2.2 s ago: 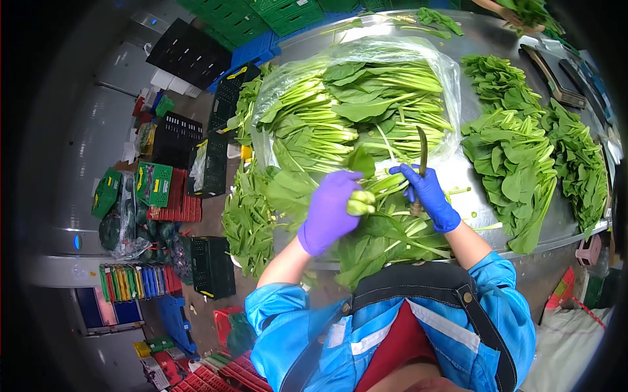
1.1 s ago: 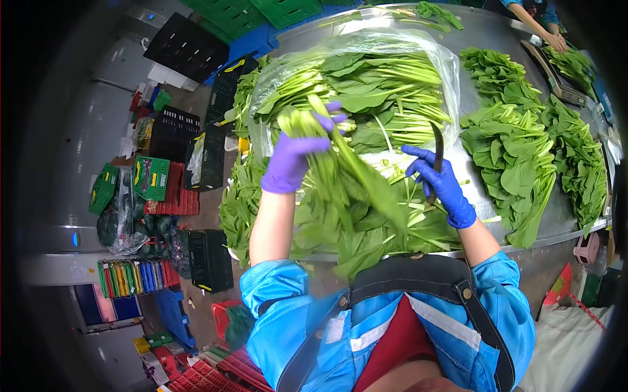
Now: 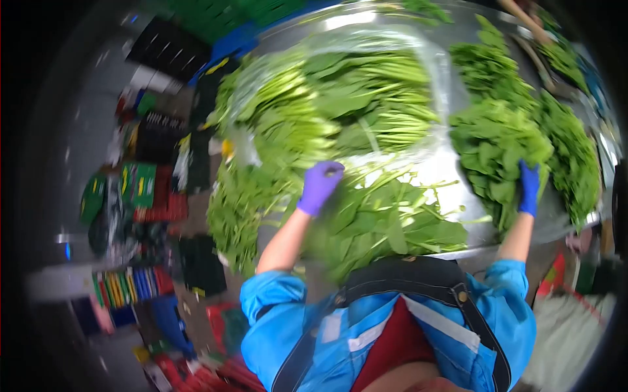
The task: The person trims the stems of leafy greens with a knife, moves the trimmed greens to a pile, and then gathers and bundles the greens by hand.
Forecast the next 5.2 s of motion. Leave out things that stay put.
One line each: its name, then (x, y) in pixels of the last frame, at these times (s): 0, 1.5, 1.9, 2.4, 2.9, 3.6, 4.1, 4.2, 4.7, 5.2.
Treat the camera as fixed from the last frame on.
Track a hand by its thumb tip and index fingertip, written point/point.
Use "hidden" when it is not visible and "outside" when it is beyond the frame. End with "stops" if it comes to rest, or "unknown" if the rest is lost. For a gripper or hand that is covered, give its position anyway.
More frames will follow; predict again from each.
curved dark knife: hidden (378, 199) (400, 201) (409, 185) (403, 183) (364, 198) (367, 190) (360, 188) (376, 187) (389, 176)
bunch of leafy greens: hidden (317, 228) (305, 232) (305, 197) (287, 198) (315, 219) (316, 223) (317, 223) (304, 211) (301, 185)
left hand: (339, 174)/(340, 169) (355, 222)/(350, 206) (339, 224)/(340, 207) (319, 170)/(324, 163) (282, 174)/(289, 158) (346, 213)/(346, 200) (335, 214)/(331, 203) (339, 216)/(332, 205) (329, 185)/(326, 175) (314, 159)/(318, 149)
right hand: (521, 160)/(533, 161) (387, 202)/(369, 185) (400, 205)/(392, 193) (409, 188)/(398, 179) (401, 188)/(393, 177) (367, 202)/(344, 182) (348, 207)/(344, 193) (345, 212)/(343, 199) (358, 204)/(362, 206) (381, 186)/(381, 178)

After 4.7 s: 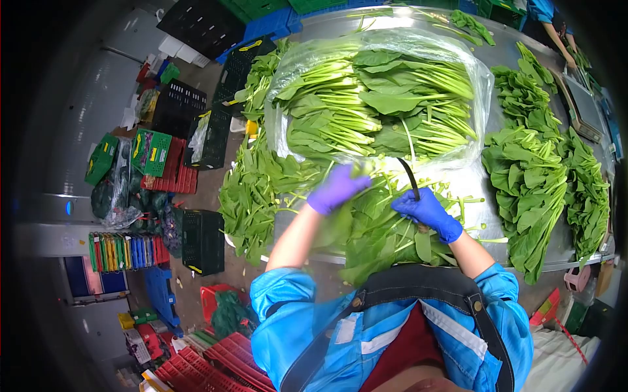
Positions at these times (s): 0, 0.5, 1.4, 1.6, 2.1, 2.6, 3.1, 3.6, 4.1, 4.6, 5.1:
curved dark knife: (415, 191) (427, 182) (420, 191) (424, 194) (425, 196) (402, 196) (418, 182) (423, 179) (416, 180) (430, 182) (406, 194)
bunch of leafy greens: (339, 204) (333, 177) (317, 179) (323, 173) (315, 181) (352, 209) (313, 183) (330, 173) (317, 171) (300, 169) (357, 208)
left hand: (369, 181)/(366, 170) (351, 153)/(356, 144) (343, 160)/(351, 153) (350, 155)/(355, 149) (335, 161)/(338, 153) (380, 210)/(377, 194) (320, 140)/(324, 134) (347, 153)/(347, 150) (337, 156)/(344, 148) (312, 166)/(320, 156) (384, 218)/(388, 206)
right hand: (395, 205)/(398, 208) (418, 191)/(418, 184) (409, 195)/(406, 190) (412, 196)/(409, 191) (414, 198)/(411, 194) (403, 199)/(392, 185) (406, 192)/(397, 182) (413, 188)/(406, 181) (408, 187)/(401, 178) (423, 190)/(418, 182) (410, 196)/(400, 177)

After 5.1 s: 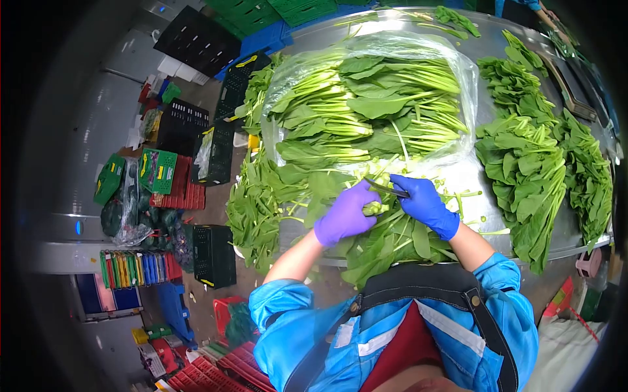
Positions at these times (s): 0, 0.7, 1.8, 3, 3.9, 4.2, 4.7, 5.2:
curved dark knife: (396, 192) (403, 188) (418, 185) hidden (557, 162) (515, 164) (403, 174) (400, 174)
bunch of leafy greens: (348, 209) (342, 213) (321, 177) (415, 166) (533, 168) hidden hidden hidden
bunch of leafy greens: hidden hidden hidden hidden (323, 159) (326, 162) (353, 197) (356, 208)
left hand: (376, 217)/(379, 205) (369, 230)/(372, 218) (350, 183)/(351, 172) (398, 122)/(402, 103) (362, 207)/(361, 199) (351, 163)/(354, 155) (366, 171)/(368, 162) (370, 189)/(370, 177)
right hand: (400, 194)/(389, 176) (381, 207)/(376, 195) (409, 189)/(405, 179) (415, 184)/(421, 128) (544, 164)/(560, 159) (453, 161)/(452, 147) (398, 177)/(389, 161) (381, 190)/(377, 174)

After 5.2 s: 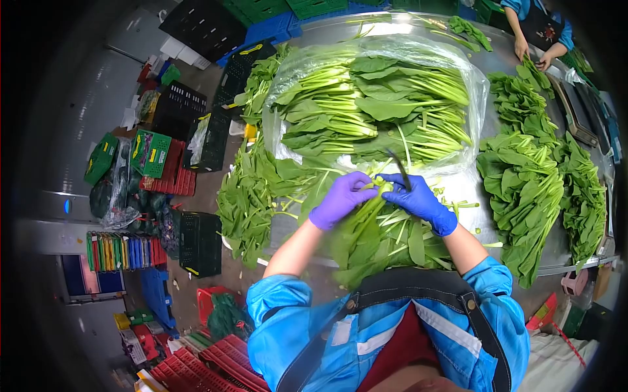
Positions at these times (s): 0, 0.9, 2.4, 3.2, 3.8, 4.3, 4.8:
curved dark knife: (405, 180) (367, 170) (367, 169) (349, 138) (346, 178) (347, 163) (351, 147)
bunch of leafy greens: (358, 211) (270, 174) (283, 169) (301, 151) (302, 189) (295, 192) (301, 180)
left hand: (374, 193)/(373, 180) (303, 166)/(310, 165) (319, 167)/(308, 148) (327, 144)/(327, 126) (326, 186)/(322, 168) (320, 183)/(316, 169) (327, 175)/(329, 155)
right hand: (385, 195)/(381, 178) (351, 183)/(357, 175) (347, 175)/(348, 169) (337, 144)/(340, 131) (348, 177)/(337, 160) (324, 184)/(327, 174) (329, 153)/(332, 151)

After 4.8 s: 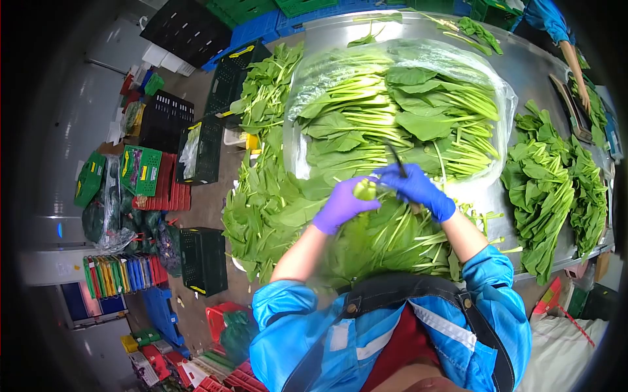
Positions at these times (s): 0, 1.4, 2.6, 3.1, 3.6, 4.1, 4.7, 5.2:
curved dark knife: (403, 174) (413, 192) (392, 162) (403, 178) (417, 200) (401, 207) (408, 202) (421, 190)
bunch of leafy greens: (355, 216) (334, 218) (314, 208) (310, 211) (338, 237) (352, 247) (340, 243) (310, 224)
left hand: (380, 207)/(379, 183) (379, 223)/(373, 214) (346, 207)/(348, 182) (339, 213)/(341, 188) (379, 243)/(389, 227) (375, 250)/(382, 225) (363, 252)/(365, 238) (329, 213)/(327, 197)
right hand: (382, 183)/(380, 178) (397, 202)/(392, 183) (385, 159)/(392, 161) (379, 155)/(380, 142) (400, 231)/(394, 212) (402, 209)/(388, 188) (400, 206)/(394, 191) (399, 198)/(402, 202)

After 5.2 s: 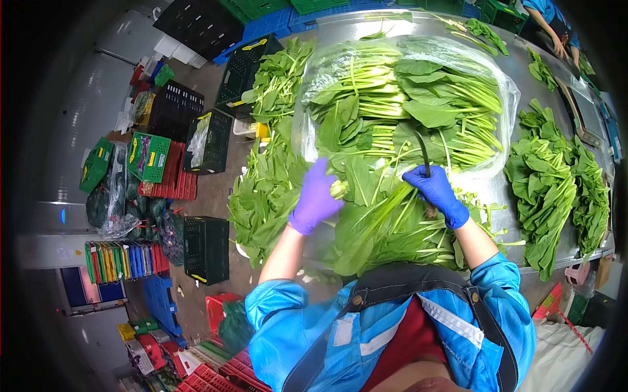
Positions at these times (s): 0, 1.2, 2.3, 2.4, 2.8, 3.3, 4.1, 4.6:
curved dark knife: (427, 171) (392, 178) hidden hidden hidden hidden (442, 149) (405, 62)
bunch of leafy greens: (319, 198) (366, 200) (564, 205) (558, 210) (544, 184) hidden hidden hidden
pile of loose leaves and stem trimmings: (402, 235) (402, 235) (402, 235) (402, 235) (398, 215) (302, 209) (260, 180) (260, 180)
left hand: (338, 189)/(337, 172) (380, 165)/(383, 160) (442, 174)/(444, 163) (452, 217)/(452, 190) (422, 244)/(447, 222) (296, 218)/(307, 199) (365, 122)/(368, 113) (286, 85)/(283, 74)
right hand: (405, 177)/(408, 182) (380, 180)/(387, 157) (555, 183)/(572, 190) (549, 182)/(566, 193) (520, 159)/(530, 152) (489, 163)/(497, 153) (428, 155)/(426, 141) (397, 68)/(393, 64)

